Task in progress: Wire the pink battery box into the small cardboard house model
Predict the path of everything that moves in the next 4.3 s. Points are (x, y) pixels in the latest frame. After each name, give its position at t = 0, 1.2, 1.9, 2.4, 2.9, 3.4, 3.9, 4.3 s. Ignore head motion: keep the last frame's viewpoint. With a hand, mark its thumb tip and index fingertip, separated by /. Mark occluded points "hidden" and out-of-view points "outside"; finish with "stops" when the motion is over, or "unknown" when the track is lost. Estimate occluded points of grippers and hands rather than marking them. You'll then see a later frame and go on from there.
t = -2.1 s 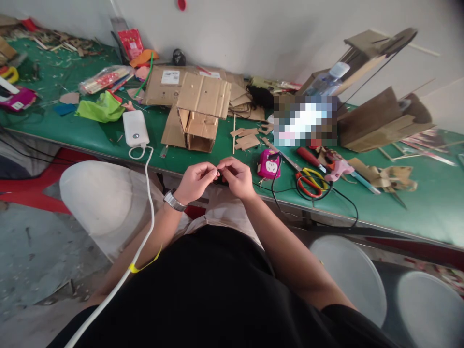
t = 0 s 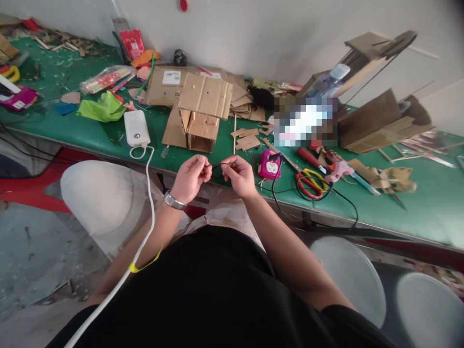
left hand: (207, 156)/(206, 166) (214, 167)/(221, 162) (217, 167)/(209, 166) (216, 171)/(208, 169) (212, 166)/(205, 164) (216, 172)/(211, 168) stops
right hand: (222, 164)/(223, 165) (218, 166)/(221, 165) (217, 168)/(219, 169) (216, 169)/(218, 169) (215, 171)/(216, 171) (216, 167)/(219, 168) stops

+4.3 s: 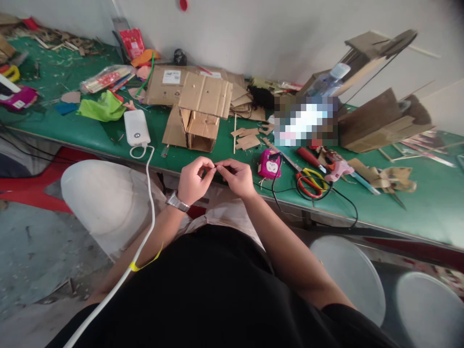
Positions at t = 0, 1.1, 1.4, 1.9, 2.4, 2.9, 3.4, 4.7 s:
left hand: (215, 169)/(213, 169) (215, 168)/(215, 169) (216, 169)/(219, 169) (214, 167)/(216, 167) (214, 168)/(214, 171) (214, 168)/(212, 171) (213, 169)/(210, 171) (207, 160)/(205, 166)

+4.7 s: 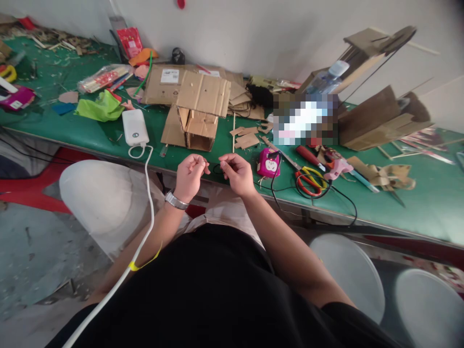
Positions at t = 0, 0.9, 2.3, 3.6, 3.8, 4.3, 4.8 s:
thin black wire: (215, 167) (213, 169) (214, 168) (217, 170) (217, 166) (211, 166) (206, 174)
left hand: (206, 159)/(204, 165) (213, 167)/(210, 171) (215, 162)/(212, 166) (220, 172)/(216, 178) (217, 163)/(214, 170) (208, 151)/(208, 158) (205, 168)/(204, 173)
right hand: (220, 160)/(219, 160) (213, 167)/(215, 168) (214, 167)/(214, 167) (216, 166)/(214, 164) (218, 163)/(217, 161) (213, 167)/(213, 168) (204, 179)/(206, 173)

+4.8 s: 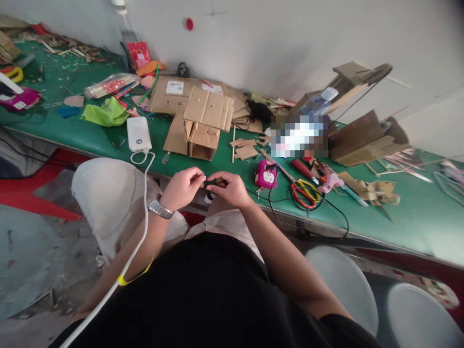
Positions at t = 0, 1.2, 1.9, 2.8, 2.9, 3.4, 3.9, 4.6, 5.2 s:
thin black wire: (207, 183) (206, 176) (205, 178) (207, 178) (207, 178) (209, 175) (208, 175) (205, 173) (204, 178)
left hand: (206, 177)/(204, 182) (204, 173)/(203, 180) (206, 175)/(204, 182) (207, 181)/(204, 187) (208, 181)/(205, 186) (208, 175)/(206, 180) (208, 175)/(207, 178) (203, 169)/(200, 174) (204, 169)/(202, 173)
right hand: (205, 188)/(206, 182) (204, 177)/(204, 177) (205, 177)/(203, 176) (208, 176)/(205, 174) (208, 176)/(207, 174) (210, 176)/(205, 175) (208, 175)/(209, 175) (207, 177)/(205, 173) (204, 181)/(205, 181)

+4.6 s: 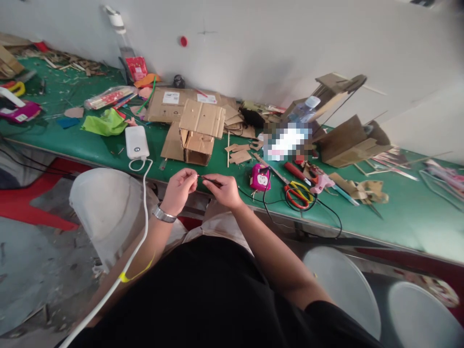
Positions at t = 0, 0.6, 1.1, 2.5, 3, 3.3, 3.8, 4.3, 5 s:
left hand: (198, 174)/(196, 178) (200, 174)/(198, 177) (205, 178)/(197, 177) (196, 174)/(194, 176) (206, 179)/(202, 181) (206, 182)/(202, 182) (198, 174)/(195, 175) (207, 179)/(203, 179) (208, 180)/(204, 181)

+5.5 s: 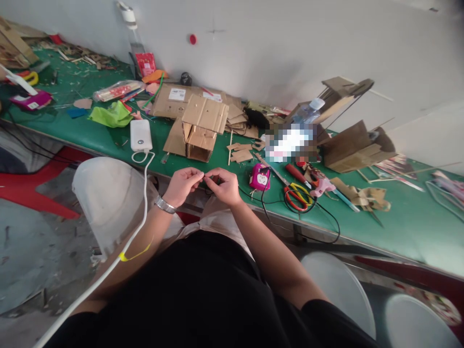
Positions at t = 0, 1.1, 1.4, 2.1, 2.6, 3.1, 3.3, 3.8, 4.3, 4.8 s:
right hand: (205, 177)/(204, 177) (205, 176)/(203, 175) (207, 175)/(203, 174) (208, 174)/(204, 173) (207, 174)/(204, 173) (206, 174)/(203, 174) (206, 174)/(203, 174) (208, 173)/(208, 168) (204, 177)/(202, 171) (209, 173)/(207, 171)

